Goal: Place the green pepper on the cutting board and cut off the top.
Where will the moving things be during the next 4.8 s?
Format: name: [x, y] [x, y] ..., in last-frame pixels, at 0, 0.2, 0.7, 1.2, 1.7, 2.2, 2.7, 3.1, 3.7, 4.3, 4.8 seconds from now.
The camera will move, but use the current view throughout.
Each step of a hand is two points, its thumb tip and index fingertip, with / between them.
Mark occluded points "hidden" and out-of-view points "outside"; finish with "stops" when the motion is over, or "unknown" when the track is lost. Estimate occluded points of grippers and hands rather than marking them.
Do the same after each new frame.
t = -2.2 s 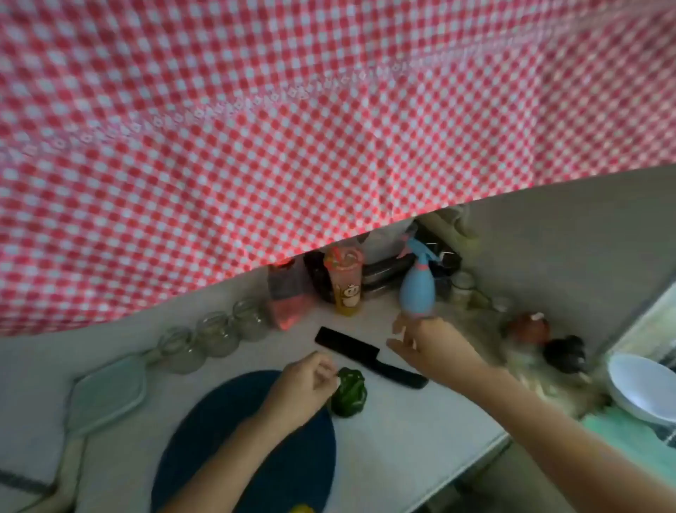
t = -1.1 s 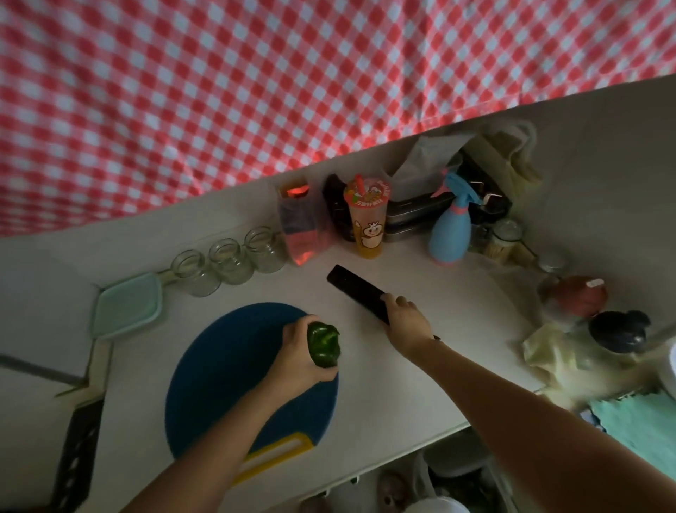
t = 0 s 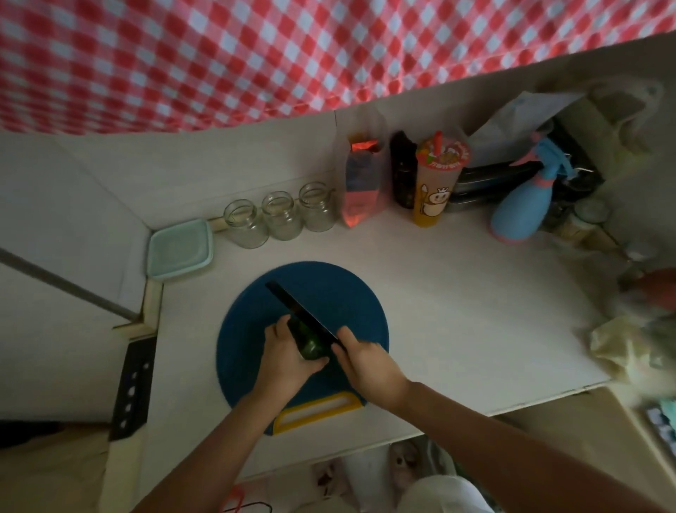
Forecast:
green bell pepper: [307, 338] [306, 337] [311, 338] [326, 342] [323, 350] [319, 343] [314, 343] [307, 347] [320, 350] [302, 338] [317, 344]
black kitchen knife: [316, 325] [311, 314] [319, 302] [337, 312] [331, 321] [327, 319] [323, 316] [313, 314] [329, 316] [313, 308] [326, 312]
left hand: [329, 359]/[294, 315] [329, 356]/[293, 316] [333, 350]/[291, 310] [348, 365]/[313, 311] [344, 367]/[322, 326] [348, 374]/[314, 326] [332, 363]/[320, 335] [327, 362]/[300, 327] [338, 384]/[316, 334] [325, 357]/[294, 314] [333, 377]/[310, 325]
right hand: [332, 343]/[337, 341] [327, 333]/[331, 336] [324, 317]/[324, 324] [339, 325]/[341, 331] [331, 326]/[333, 331] [327, 325]/[329, 325] [325, 324]/[327, 335] [317, 334]/[320, 342] [328, 334]/[330, 339] [314, 328]/[317, 327] [327, 329]/[328, 327]

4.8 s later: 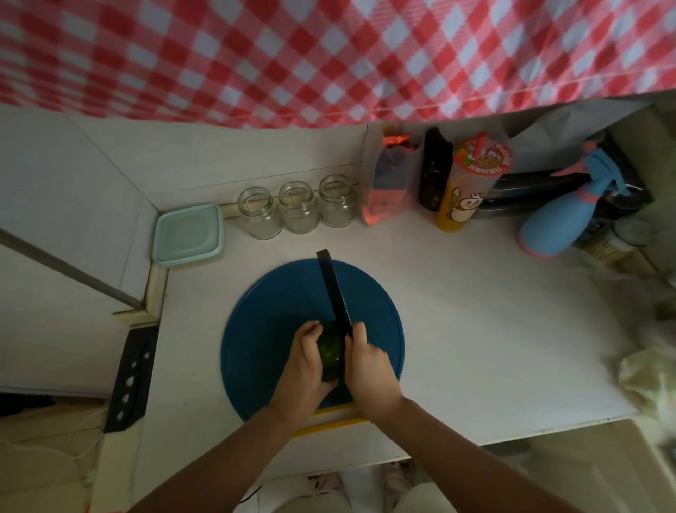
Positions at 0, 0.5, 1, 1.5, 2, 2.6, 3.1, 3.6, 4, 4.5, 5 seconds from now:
green bell pepper: [330, 349] [327, 354] [311, 360] [313, 363] [325, 363] [328, 359] [329, 355] [331, 358] [326, 371] [327, 367] [341, 362]
black kitchen knife: [342, 317] [359, 319] [345, 321] [327, 331] [336, 330] [336, 330] [338, 331] [340, 334] [370, 314] [409, 293] [410, 295]
left hand: [344, 386]/[324, 329] [345, 381]/[321, 323] [328, 390]/[307, 332] [341, 392]/[309, 335] [347, 387]/[319, 333] [342, 372]/[318, 335] [343, 389]/[323, 343] [345, 410]/[321, 355] [349, 393]/[310, 340] [347, 394]/[321, 338] [359, 394]/[340, 335]
right hand: [343, 336]/[343, 333] [362, 333]/[362, 343] [353, 335]/[350, 348] [329, 352]/[333, 360] [339, 350]/[342, 359] [336, 346]/[339, 347] [338, 346]/[341, 343] [344, 355]/[347, 350] [370, 322]/[376, 328] [416, 317]/[417, 295] [346, 359]/[343, 339]

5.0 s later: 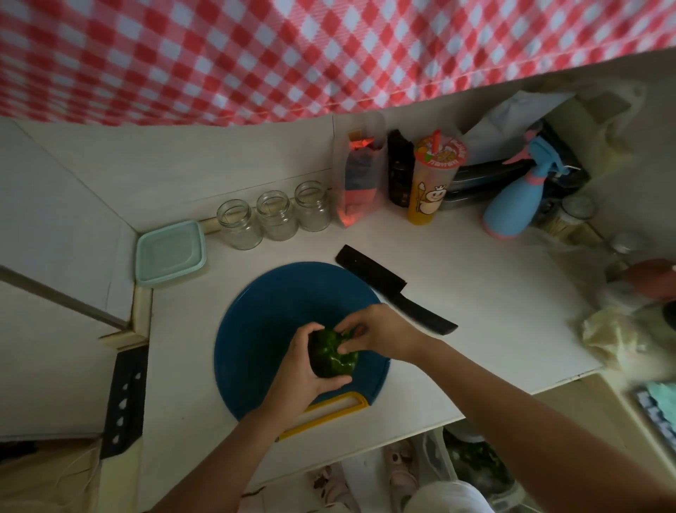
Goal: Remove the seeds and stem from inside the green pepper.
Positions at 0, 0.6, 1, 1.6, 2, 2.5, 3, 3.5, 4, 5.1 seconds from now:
green bell pepper: [332, 353] [390, 347] [436, 364] [443, 369] [410, 352] [349, 337] [339, 333] [335, 332] [346, 329] [363, 304]
black kitchen knife: [390, 285] [390, 285] [390, 285] [390, 285] [390, 285] [390, 285] [390, 282] [362, 288] [362, 284] [393, 268]
left hand: [352, 381]/[328, 328] [402, 382]/[386, 325] [450, 401]/[436, 340] [453, 405]/[446, 344] [419, 387]/[413, 327] [360, 368]/[353, 313] [350, 358]/[334, 300] [348, 358]/[333, 306] [356, 353]/[363, 311] [389, 336]/[365, 285]
right hand: [336, 350]/[332, 332] [408, 327]/[402, 324] [543, 418]/[537, 417] [580, 452]/[567, 451] [485, 333]/[481, 326] [364, 328]/[365, 319] [401, 305]/[405, 282] [374, 299]/[375, 324] [371, 293]/[371, 322] [397, 282]/[389, 298]

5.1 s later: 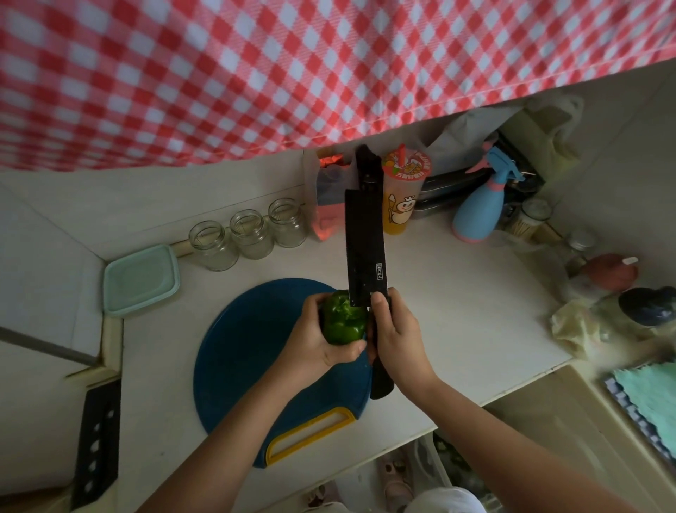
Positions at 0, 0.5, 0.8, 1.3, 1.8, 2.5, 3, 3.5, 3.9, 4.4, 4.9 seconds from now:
green bell pepper: [342, 318] [351, 316] [354, 321] [352, 332] [350, 320] [353, 329] [355, 326] [356, 335] [355, 344] [358, 340] [366, 335]
black kitchen knife: [369, 280] [386, 277] [382, 278] [369, 288] [375, 281] [369, 283] [374, 286] [375, 290] [373, 298] [382, 298] [384, 293]
left hand: [369, 349]/[343, 299] [380, 348]/[346, 296] [381, 352]/[356, 297] [370, 362]/[361, 313] [364, 339]/[360, 303] [358, 325]/[369, 304] [334, 294]/[353, 294] [343, 289]/[375, 307] [351, 295]/[383, 326] [348, 304]/[374, 330] [380, 357]/[378, 314]
right hand: [373, 294]/[368, 310] [390, 291]/[381, 309] [389, 294]/[382, 309] [377, 304]/[375, 316] [383, 293]/[378, 310] [379, 295]/[369, 309] [382, 299]/[368, 314] [383, 305]/[374, 321] [384, 313]/[373, 327] [392, 316]/[383, 332] [395, 308]/[380, 326]

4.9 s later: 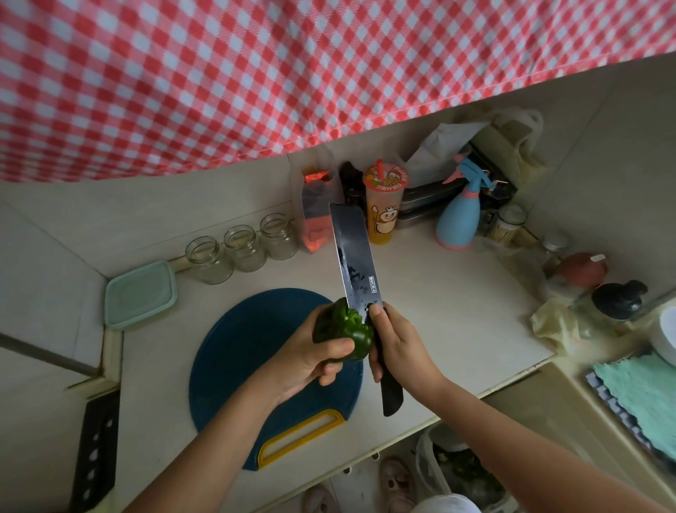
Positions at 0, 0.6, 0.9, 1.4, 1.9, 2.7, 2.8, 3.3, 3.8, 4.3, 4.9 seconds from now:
green bell pepper: [343, 331] [336, 337] [329, 310] [326, 312] [330, 320] [318, 335] [311, 340] [270, 348] [271, 353] [270, 348] [354, 328]
black kitchen knife: [362, 293] [349, 292] [355, 282] [347, 276] [339, 281] [317, 290] [327, 278] [321, 316] [329, 318] [321, 316] [321, 316]
small green pepper stem: hidden hidden hidden hidden hidden [317, 315] [319, 301] [316, 331] [316, 331] [315, 333] hidden
left hand: [354, 348]/[357, 312] [342, 348]/[353, 324] [353, 334]/[326, 279] [343, 328]/[336, 304] [326, 312]/[345, 316] [303, 329]/[336, 335] [309, 345]/[328, 336] [281, 372]/[279, 329] [285, 380]/[279, 333] [285, 378]/[274, 324] [363, 319]/[368, 314]
right hand: [371, 306]/[360, 325] [361, 303]/[360, 324] [362, 291]/[356, 314] [355, 286]/[357, 305] [347, 288]/[350, 307] [334, 296]/[340, 309] [337, 285]/[340, 299] [326, 316]/[337, 334] [342, 331]/[341, 309] [321, 335]/[310, 324] [446, 359]/[443, 355]

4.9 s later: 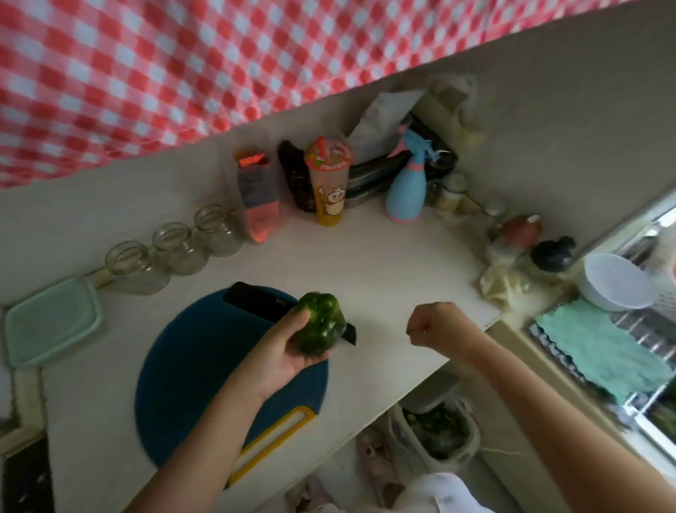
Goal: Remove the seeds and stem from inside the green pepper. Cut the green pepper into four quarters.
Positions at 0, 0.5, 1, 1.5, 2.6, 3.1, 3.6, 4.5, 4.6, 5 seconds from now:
green bell pepper: [317, 324] [402, 336] [342, 333] [242, 361] [237, 361] [238, 362] [242, 361] [236, 381] [234, 383] [223, 382]
black kitchen knife: [281, 311] [281, 311] [281, 311] [290, 307] [253, 360] [246, 361] [244, 360] [251, 355] [251, 353] [259, 348]
left hand: [325, 315]/[330, 306] [415, 339]/[412, 322] [354, 342]/[348, 311] [244, 360]/[228, 345] [240, 367]/[236, 382] [241, 370]/[237, 381] [245, 372]/[231, 375] [241, 389]/[214, 367] [240, 394]/[220, 359] [243, 388]/[206, 386]
right hand: [412, 337]/[409, 333] [498, 417]/[496, 421] [400, 312]/[408, 298] [324, 324]/[305, 297] [265, 375]/[272, 364] [277, 374]/[266, 362] [268, 379]/[252, 358] [258, 360]/[266, 357] [257, 358]/[268, 356] [262, 360]/[272, 362]

